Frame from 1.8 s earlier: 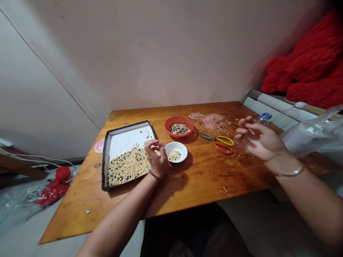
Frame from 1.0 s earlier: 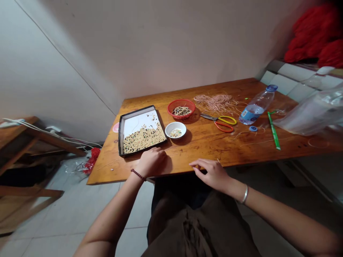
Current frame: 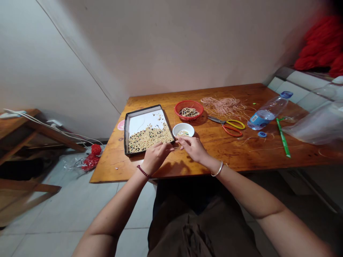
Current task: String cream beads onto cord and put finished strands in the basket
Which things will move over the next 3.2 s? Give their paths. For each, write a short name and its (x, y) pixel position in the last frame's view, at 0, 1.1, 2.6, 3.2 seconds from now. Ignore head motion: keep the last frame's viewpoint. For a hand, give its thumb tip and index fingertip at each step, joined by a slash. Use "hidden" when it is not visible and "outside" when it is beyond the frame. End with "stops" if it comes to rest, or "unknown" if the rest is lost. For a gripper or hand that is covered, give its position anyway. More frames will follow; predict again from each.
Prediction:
thin pink cord: (175, 145) (200, 140) (189, 139) (198, 136)
left hand: (172, 150)/(169, 148) (155, 147)/(158, 147) (181, 144)/(178, 144) (162, 154)/(159, 154)
right hand: (178, 139)/(174, 139) (246, 134)/(244, 136) (195, 138)/(197, 144) (199, 134)/(201, 140)

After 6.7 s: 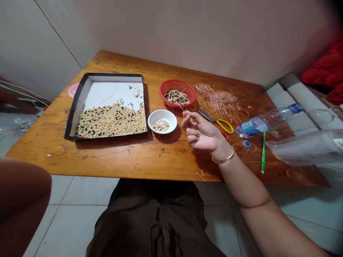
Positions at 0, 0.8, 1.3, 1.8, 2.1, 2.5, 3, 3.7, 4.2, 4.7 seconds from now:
thin pink cord: (186, 116) (191, 107) (181, 137) (180, 141) (179, 142) (175, 143) (183, 138) stops
right hand: (186, 113)/(185, 114) (193, 106)/(186, 111) (188, 115)/(188, 117) (185, 118)/(187, 121) (184, 119)/(185, 121) (180, 118)/(182, 122) (178, 119)/(177, 121) (178, 130)/(182, 136) (182, 130)/(186, 137) (182, 130)/(187, 137)

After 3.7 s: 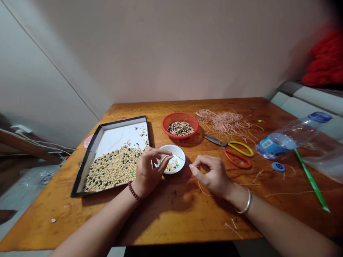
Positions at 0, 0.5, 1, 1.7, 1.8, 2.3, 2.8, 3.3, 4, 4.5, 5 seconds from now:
left hand: (170, 159)/(161, 159) (171, 160)/(164, 157) (172, 161)/(167, 157) (172, 162)/(170, 161) (172, 163)/(171, 162) (169, 157)/(159, 154) (173, 162)/(161, 158) (173, 163)/(161, 158) (175, 166)/(163, 159) stops
right hand: (190, 167)/(196, 174) (194, 167)/(201, 175) (195, 166)/(203, 175) (194, 166)/(202, 174) (193, 166)/(201, 173) (190, 159)/(194, 165) (194, 163)/(200, 170) (195, 164)/(200, 171) (195, 165)/(201, 172) stops

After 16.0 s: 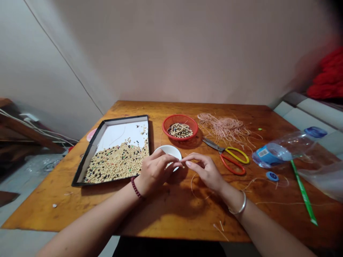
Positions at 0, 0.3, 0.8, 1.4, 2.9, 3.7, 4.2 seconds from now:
left hand: (177, 164)/(176, 160) (178, 162)/(172, 152) (173, 165)/(172, 155) (171, 165)/(171, 163) (175, 161)/(174, 159) (176, 160)/(175, 160) (175, 155)/(175, 153)
right hand: (187, 164)/(182, 164) (183, 168)/(181, 170) (186, 161)/(185, 164) (183, 163)/(183, 167) (184, 169)/(185, 172) (183, 167)/(183, 171) (188, 157)/(187, 160)

